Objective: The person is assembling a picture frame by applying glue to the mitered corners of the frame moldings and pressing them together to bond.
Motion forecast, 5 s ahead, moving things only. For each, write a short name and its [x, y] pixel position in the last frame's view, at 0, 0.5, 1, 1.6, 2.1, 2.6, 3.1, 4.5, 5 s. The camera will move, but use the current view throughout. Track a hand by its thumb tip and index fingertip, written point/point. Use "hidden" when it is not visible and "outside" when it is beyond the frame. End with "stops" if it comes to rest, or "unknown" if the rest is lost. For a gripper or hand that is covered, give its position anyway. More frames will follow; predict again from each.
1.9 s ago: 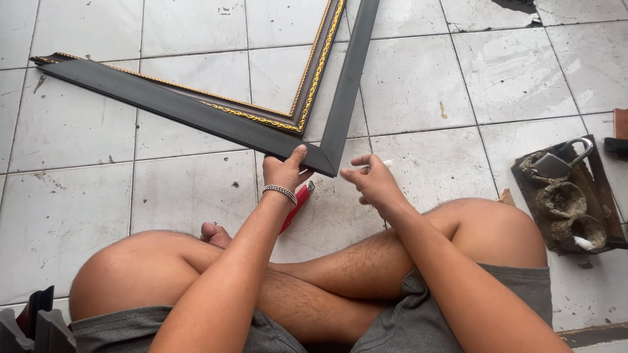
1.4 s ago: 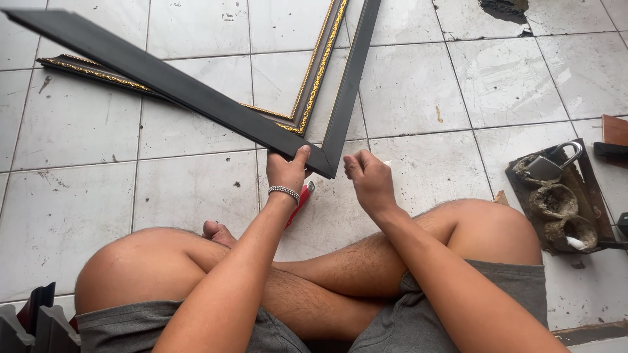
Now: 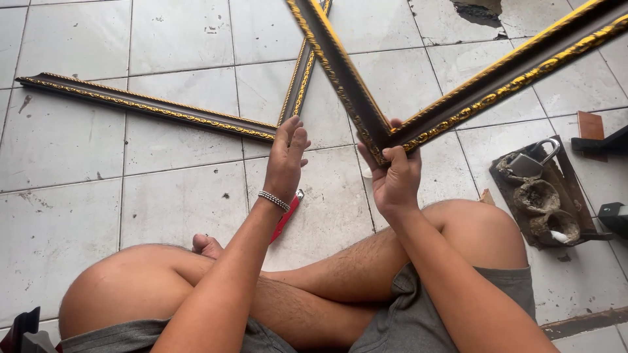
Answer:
L-shaped black and gold frame half: [486, 86] [230, 126] [247, 135] [245, 112] [226, 137] [225, 145] [246, 156] [320, 49] [317, 62]
L-shaped black and gold frame half: [253, 129] [253, 129] [253, 129] [230, 102] [188, 107] [156, 112] [156, 112] [109, 133] [115, 138]
left hand: [302, 128]/[299, 117] [281, 127]/[271, 117] [309, 130]/[299, 115] [292, 123]/[284, 122] [252, 150]/[228, 134] [262, 167]/[251, 110] [300, 161]/[287, 117] [264, 187]/[264, 168] [283, 189]/[273, 168]
right hand: [385, 150]/[398, 123] [372, 142]/[348, 130] [344, 139]/[340, 139] [358, 123]/[352, 124] [348, 125]/[339, 126] [352, 122]/[344, 129] [316, 121]/[294, 146] [314, 162]/[326, 155] [316, 164]/[326, 180]

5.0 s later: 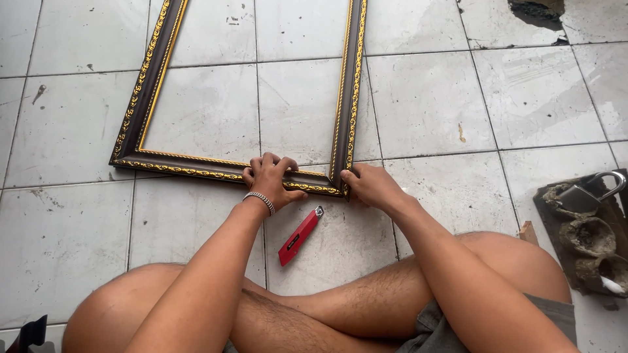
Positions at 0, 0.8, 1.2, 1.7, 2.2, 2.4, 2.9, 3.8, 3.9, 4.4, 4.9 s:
L-shaped black and gold frame half: [353, 59] [349, 66] [348, 69] [349, 70] [348, 69] [347, 69] [350, 70] [354, 71] [353, 74] [351, 82] [351, 84]
L-shaped black and gold frame half: [129, 140] [128, 140] [127, 141] [130, 140] [130, 139] [129, 138] [133, 142] [137, 148] stops
small white glue bottle: [403, 189] [403, 189] [403, 189] [403, 189] [403, 189] [403, 189] [403, 189] [399, 183] [392, 182] [365, 200] [362, 199]
left hand: [304, 194]/[294, 171] [307, 197]/[295, 173] [307, 196]/[294, 173] [307, 196]/[294, 172] [310, 195]/[304, 170] [321, 195]/[324, 171] [331, 193]/[350, 172] stops
right hand: [343, 174]/[352, 189] [336, 170]/[353, 190] [335, 169]/[352, 188] [336, 168]/[350, 188] [340, 177]/[348, 200] [340, 179]/[345, 205] [348, 193]/[352, 216] [395, 193]/[396, 182] [386, 190]/[389, 184] [364, 211]/[368, 204] [359, 207]/[365, 201]

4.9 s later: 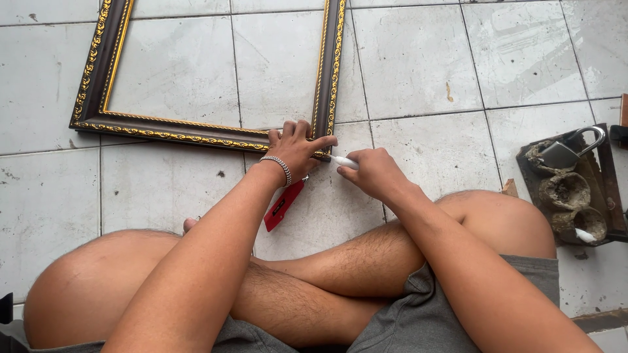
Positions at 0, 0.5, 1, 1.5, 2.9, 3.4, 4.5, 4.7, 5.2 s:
small white glue bottle: [344, 162] [343, 162] [342, 162] [342, 162] [387, 136] stops
left hand: [317, 161]/[334, 137] [317, 162]/[334, 138] [317, 162]/[334, 138] [317, 162]/[334, 138] [318, 161]/[336, 136] [318, 160]/[336, 135] [317, 161]/[334, 137] [318, 162]/[335, 138] [332, 164]/[329, 158]
right hand: [342, 170]/[347, 165] [336, 168]/[344, 168] [336, 169]/[342, 175] [335, 168]/[343, 175] [384, 150]/[381, 134] [407, 125]/[406, 107] [315, 212]/[335, 206] [328, 203]/[341, 206] [418, 116]/[423, 143]

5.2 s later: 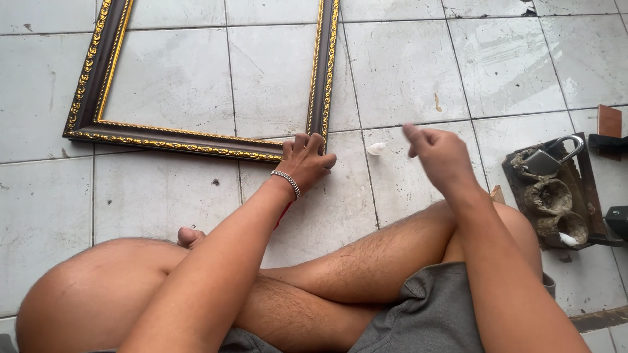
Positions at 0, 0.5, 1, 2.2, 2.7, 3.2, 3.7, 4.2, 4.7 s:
small white glue bottle: [376, 149] [376, 149] [371, 141] [323, 150] [323, 150] [323, 150] [323, 151] [323, 151] [332, 142]
left hand: [326, 172]/[323, 166] [324, 95]/[313, 134] [266, 161]/[261, 139] [295, 187]/[286, 154] stops
right hand: [409, 127]/[414, 153] [395, 166]/[402, 143] [365, 148]/[371, 138] [326, 160]/[329, 151] [326, 159]/[328, 151] [325, 159]/[326, 150] [323, 160]/[326, 151] [322, 160]/[326, 153] [335, 155]/[336, 143]

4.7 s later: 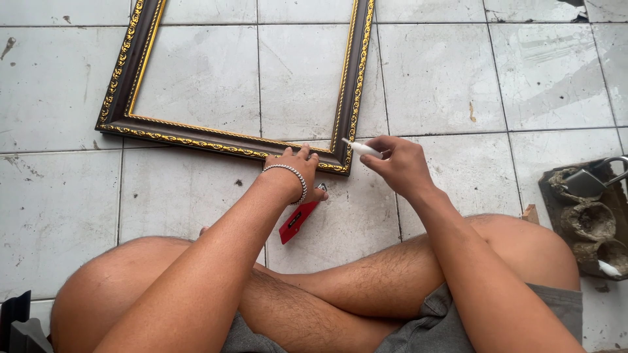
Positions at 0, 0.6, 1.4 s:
small white glue bottle: [364, 149] [413, 141] hidden
right hand: [365, 161]/[367, 148] [407, 150]/[416, 138] [370, 151]/[375, 151]

